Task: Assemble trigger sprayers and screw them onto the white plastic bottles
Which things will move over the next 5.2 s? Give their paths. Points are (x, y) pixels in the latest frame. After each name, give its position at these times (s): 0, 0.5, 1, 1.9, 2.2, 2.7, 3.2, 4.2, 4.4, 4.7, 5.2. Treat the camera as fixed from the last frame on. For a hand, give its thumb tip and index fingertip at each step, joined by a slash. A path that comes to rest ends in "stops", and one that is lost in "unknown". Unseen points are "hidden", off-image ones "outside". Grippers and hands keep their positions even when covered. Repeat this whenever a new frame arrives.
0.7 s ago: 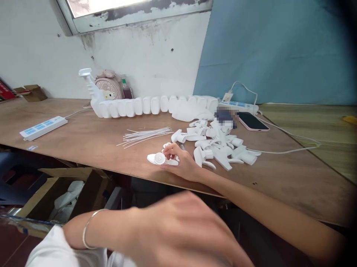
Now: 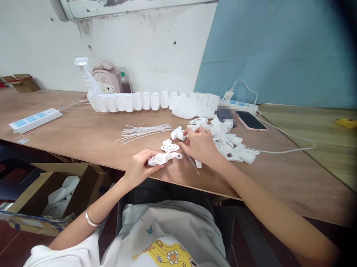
white trigger sprayer head: (161, 159) (163, 160) (172, 168) (170, 170) (173, 173) (171, 168) (171, 168) (174, 160) (173, 127) (175, 119) (169, 126)
clear-handled screwdriver: (191, 159) (194, 136) (200, 201) (185, 186) (202, 183) (184, 185) (203, 172) (210, 165) (211, 123) (200, 118) (193, 123)
left hand: (163, 165)/(161, 158) (164, 166)/(164, 157) (172, 174)/(172, 164) (171, 175)/(170, 167) (170, 177)/(173, 166) (170, 173)/(171, 163) (170, 174)/(171, 164) (169, 162)/(176, 153) (173, 132)/(176, 124) (174, 114)/(173, 106) (173, 112)/(177, 119)
right hand: (182, 142)/(183, 136) (196, 135)/(197, 123) (197, 202)/(200, 207) (189, 198)/(187, 206) (197, 188)/(202, 195) (187, 196)/(183, 203) (203, 174)/(212, 177) (207, 165)/(219, 168) (204, 123)/(220, 123) (203, 111)/(211, 114) (195, 118)/(202, 119)

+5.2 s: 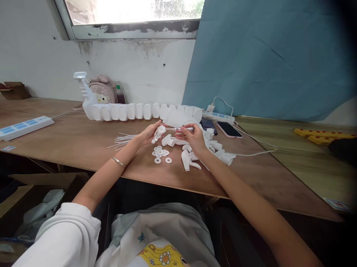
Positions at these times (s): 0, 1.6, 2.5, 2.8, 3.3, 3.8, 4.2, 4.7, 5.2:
white trigger sprayer head: (160, 133) (153, 127) hidden hidden hidden hidden hidden hidden hidden
clear-handled screwdriver: (180, 130) (185, 132) (219, 122) (225, 121) (207, 117) (170, 137) stops
left hand: (162, 121)/(166, 127) (154, 121)/(155, 121) unknown
right hand: (180, 126)/(186, 127) (180, 134)/(185, 131) (221, 115)/(225, 122) (225, 120)/(228, 119) (208, 120)/(207, 116) (174, 140)/(173, 133) (176, 139)/(175, 134) stops

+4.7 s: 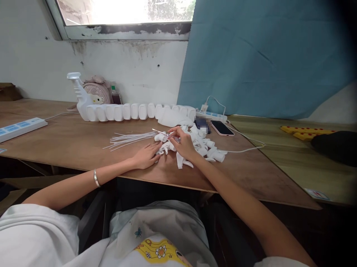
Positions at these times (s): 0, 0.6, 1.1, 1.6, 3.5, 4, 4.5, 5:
clear-handled screwdriver: (167, 134) (167, 135) (160, 149) (149, 161) stops
white plastic bottle: (83, 102) (83, 102) (83, 102) (83, 102) (83, 102) (83, 102) (79, 97) (68, 38)
white trigger sprayer head: (74, 77) (74, 77) (74, 77) (74, 77) (74, 77) (74, 77) (71, 75) outside
pile of white ring washers: (159, 152) (153, 158) (142, 163) (138, 159) stops
left hand: (161, 155)/(164, 144) (156, 163)/(161, 156) (147, 166)/(152, 164) (159, 136)/(162, 132) unknown
right hand: (171, 137)/(169, 134) (171, 138)/(169, 134) (160, 148)/(158, 148) (158, 157)/(159, 156) unknown

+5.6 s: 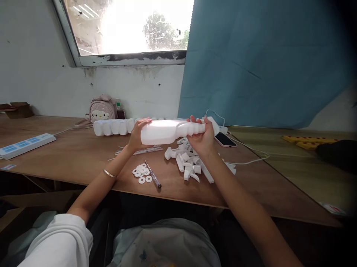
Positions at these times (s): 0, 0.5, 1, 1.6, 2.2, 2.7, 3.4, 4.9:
white plastic bottle: (166, 131) (162, 130) (160, 130) (139, 129) (138, 133) (138, 134) (139, 134) (135, 135)
white trigger sprayer head: (211, 127) (204, 129) (200, 131) (218, 134) (202, 138) (197, 138) (172, 150) (126, 145)
left hand: (155, 146)/(151, 123) (140, 126)/(148, 126) (144, 130)/(144, 126) (130, 126)/(125, 125) (130, 131)/(124, 126) (131, 134)/(123, 129) (133, 130)/(122, 120) (140, 144)/(135, 144)
right hand: (205, 118)/(200, 121) (194, 122)/(187, 126) (190, 125)/(184, 127) (202, 125)/(202, 128) (186, 132)/(188, 134) (183, 134)/(185, 136) (175, 142)/(173, 144) (137, 148)/(141, 154)

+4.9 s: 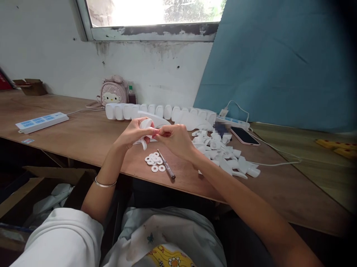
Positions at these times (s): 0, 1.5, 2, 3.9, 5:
clear-handled screwdriver: (167, 165) (167, 165) (176, 158) (189, 154) (192, 154)
white trigger sprayer head: (145, 131) (127, 121) (153, 139) (158, 149) (159, 153)
left hand: (159, 131)/(153, 130) (124, 110)/(131, 115) (158, 129)/(160, 133) (169, 139)/(164, 148) (170, 146)/(165, 149)
right hand: (155, 135)/(159, 142) (155, 147)/(158, 150) (181, 161)/(185, 164) (189, 156)/(188, 159) (191, 154)/(193, 158)

